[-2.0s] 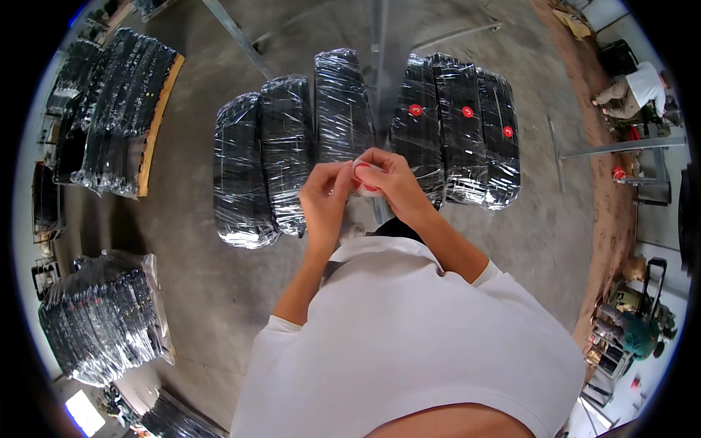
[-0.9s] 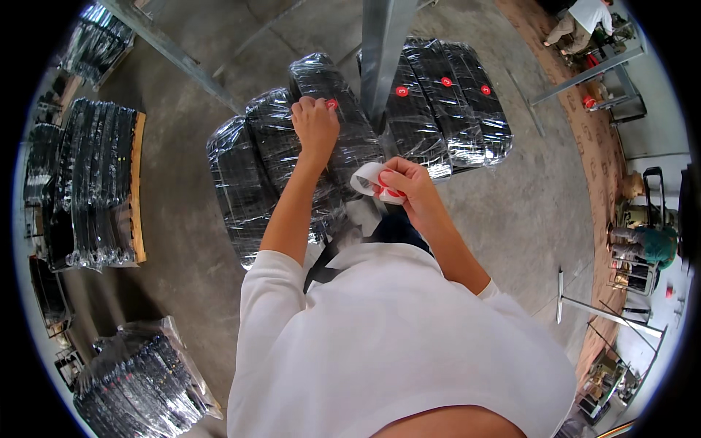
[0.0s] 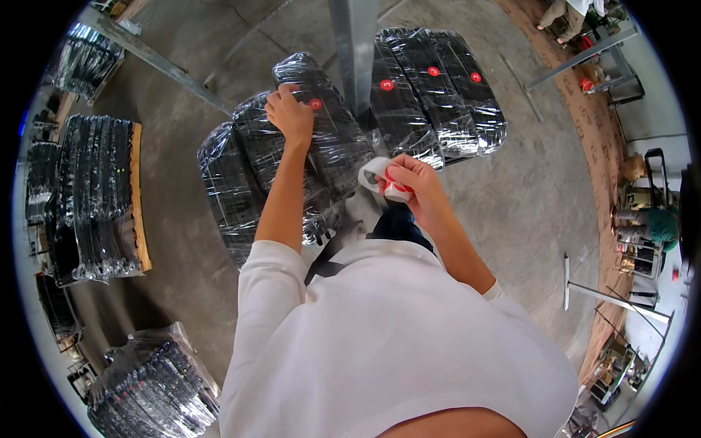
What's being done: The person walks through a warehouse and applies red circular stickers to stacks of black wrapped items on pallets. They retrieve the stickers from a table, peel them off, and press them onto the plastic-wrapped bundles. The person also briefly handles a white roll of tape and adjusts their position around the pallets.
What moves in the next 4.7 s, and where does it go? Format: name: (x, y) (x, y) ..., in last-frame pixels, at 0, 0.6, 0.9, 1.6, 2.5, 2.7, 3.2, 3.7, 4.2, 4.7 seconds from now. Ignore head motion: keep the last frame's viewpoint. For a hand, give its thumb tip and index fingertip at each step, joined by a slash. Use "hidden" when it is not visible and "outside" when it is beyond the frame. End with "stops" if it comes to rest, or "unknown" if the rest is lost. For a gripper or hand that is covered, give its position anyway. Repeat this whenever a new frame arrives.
roll of red stickers: (392, 184) (344, 177) (326, 188) (333, 191) (322, 205) (320, 210) (308, 217) (304, 226) (363, 203) (511, 247)
round red sticker: hidden (334, 170) (323, 183) hidden (272, 150) stops
round red sticker: hidden hidden hidden (333, 189) (310, 201) (306, 207) (285, 206) (229, 191) (234, 184) (234, 184)
left hand: (300, 103)/(295, 89) (338, 180)/(337, 163) (317, 185)/(317, 178) (282, 152)/(277, 148) (312, 207)/(307, 193) (310, 210)/(305, 197) (278, 205)/(280, 198) (245, 194)/(242, 192) (363, 210)/(362, 181) (510, 254)/(521, 237)
right hand: (392, 166)/(386, 169) (345, 183)/(332, 166) (321, 187)/(317, 180) (334, 192)/(323, 181) (314, 202)/(310, 192) (309, 202)/(308, 196) (303, 213)/(303, 202) (296, 221)/(294, 213) (358, 197)/(350, 182) (521, 246)/(511, 226)

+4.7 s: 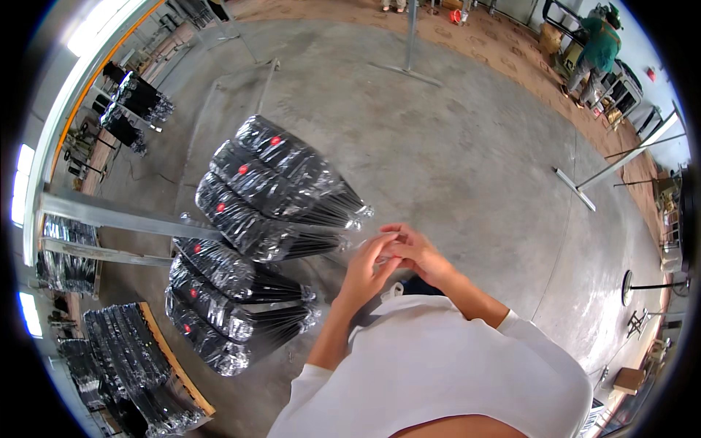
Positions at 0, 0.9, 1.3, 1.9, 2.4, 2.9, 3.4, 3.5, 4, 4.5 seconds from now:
roll of red stickers: (390, 252) (558, 137) (572, 90) (564, 49) (547, 25) (543, 19) (530, 1) outside outside outside
left hand: (396, 257)/(394, 234) (556, 144)/(562, 134) (559, 77)/(562, 76) (563, 52)/(562, 49) (547, 25)/(547, 25) (539, 17)/(538, 18) outside/(527, 1) outside outside outside
right hand: (390, 246)/(383, 230) (561, 135)/(559, 130) (578, 94)/(575, 91) (569, 46)/(562, 45) (550, 26)/(546, 23) (542, 18)/(543, 17) (529, 0)/outside outside outside outside

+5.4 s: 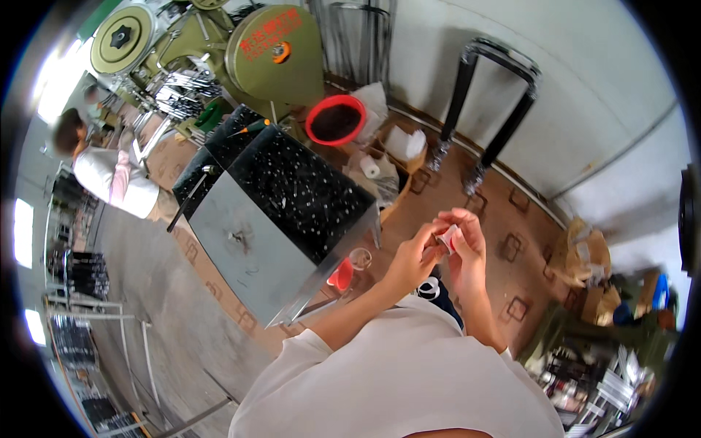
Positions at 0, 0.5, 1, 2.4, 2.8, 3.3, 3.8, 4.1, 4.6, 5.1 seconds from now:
roll of red stickers: (449, 238) (408, 153) (287, 106) hidden hidden hidden hidden hidden hidden hidden
white backing paper strip: (428, 287) (414, 173) (359, 175) (273, 146) (297, 209) (400, 430) outside outside outside outside
left hand: (442, 246)/(445, 228) (394, 156)/(397, 143) (327, 173)/(329, 169) (244, 164)/(240, 158) (265, 241)/(264, 237) (400, 434)/outside outside outside outside outside
right hand: (457, 228)/(455, 213) (409, 151)/(396, 148) (286, 106)/(287, 102) (258, 140)/(252, 165) (277, 211)/(282, 219) (395, 430)/outside outside outside outside outside

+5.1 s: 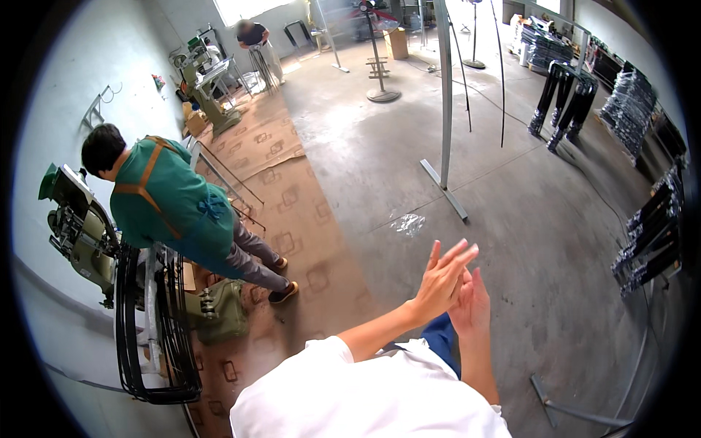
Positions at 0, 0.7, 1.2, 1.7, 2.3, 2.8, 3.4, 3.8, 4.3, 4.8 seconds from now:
white backing paper strip: (472, 251) (413, 129) hidden hidden (333, 49) (324, 47) (317, 44) (308, 39) (299, 38) (294, 36)
left hand: (463, 273)/(474, 250) (420, 144)/(419, 136) (349, 82)/(341, 72) (339, 65)/(335, 53) (335, 54)/(333, 46) (341, 52)/(343, 44) (316, 46)/(315, 43) (306, 38)/(307, 35) (295, 40)/(296, 37) (293, 37)/(293, 36)
right hand: (477, 270)/(454, 259) (411, 128)/(404, 137) (343, 77)/(338, 81) (334, 56)/(331, 59) (332, 51)/(331, 52) (346, 45)/(338, 48) (316, 41)/(314, 44) (307, 38)/(306, 40) (298, 38)/(298, 38) (293, 34)/(293, 34)

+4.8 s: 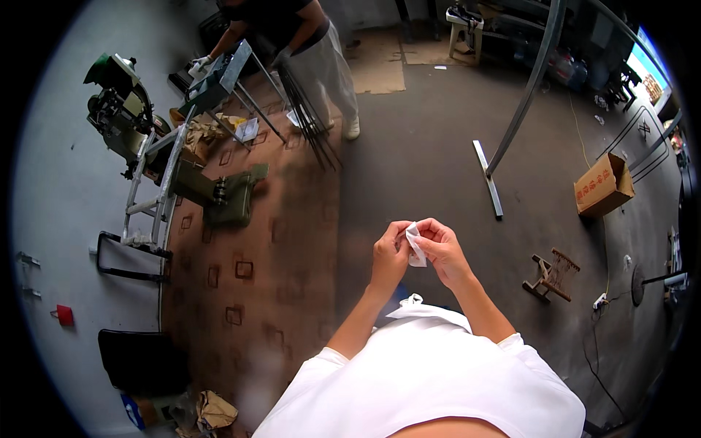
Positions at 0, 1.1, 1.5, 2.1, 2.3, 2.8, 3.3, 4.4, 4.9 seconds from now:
white backing paper strip: (415, 245) (370, 112) (406, 99) (452, 70) (458, 61) (465, 23) (486, 27) (558, 30) (580, 41)
left hand: (409, 237)/(411, 226) (369, 94)/(370, 100) (394, 93)/(399, 88) (445, 71)/(453, 64) (456, 65)/(459, 59) (466, 24)/(467, 23) (487, 28)/(487, 28) (555, 32)/(556, 31) (579, 41)/(581, 44)
right hand: (416, 237)/(415, 230) (375, 119)/(378, 125) (406, 93)/(400, 98) (452, 72)/(451, 76) (461, 61)/(460, 65) (463, 25)/(459, 25) (487, 26)/(487, 27) (558, 28)/(559, 30) (580, 40)/(583, 39)

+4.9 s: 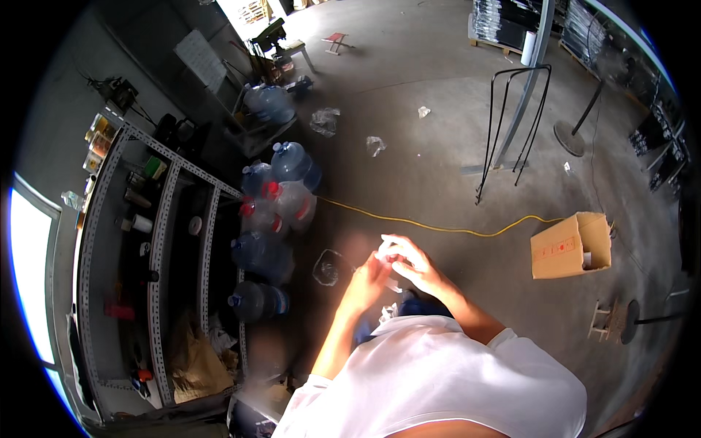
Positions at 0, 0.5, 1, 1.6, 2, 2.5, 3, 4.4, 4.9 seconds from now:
white backing paper strip: (388, 261) (369, 121) (386, 70) (375, 25) (370, 11) (378, 1) outside outside outside
left hand: (389, 264)/(390, 254) (370, 120)/(375, 124) (376, 70)/(382, 65) (372, 28)/(372, 29) (369, 13)/(371, 13) (376, 2)/outside outside outside outside
right hand: (393, 264)/(387, 246) (376, 123)/(367, 110) (385, 68)/(384, 68) (380, 21)/(376, 16) (375, 9)/(373, 7) (379, 3)/(377, 3) outside outside outside

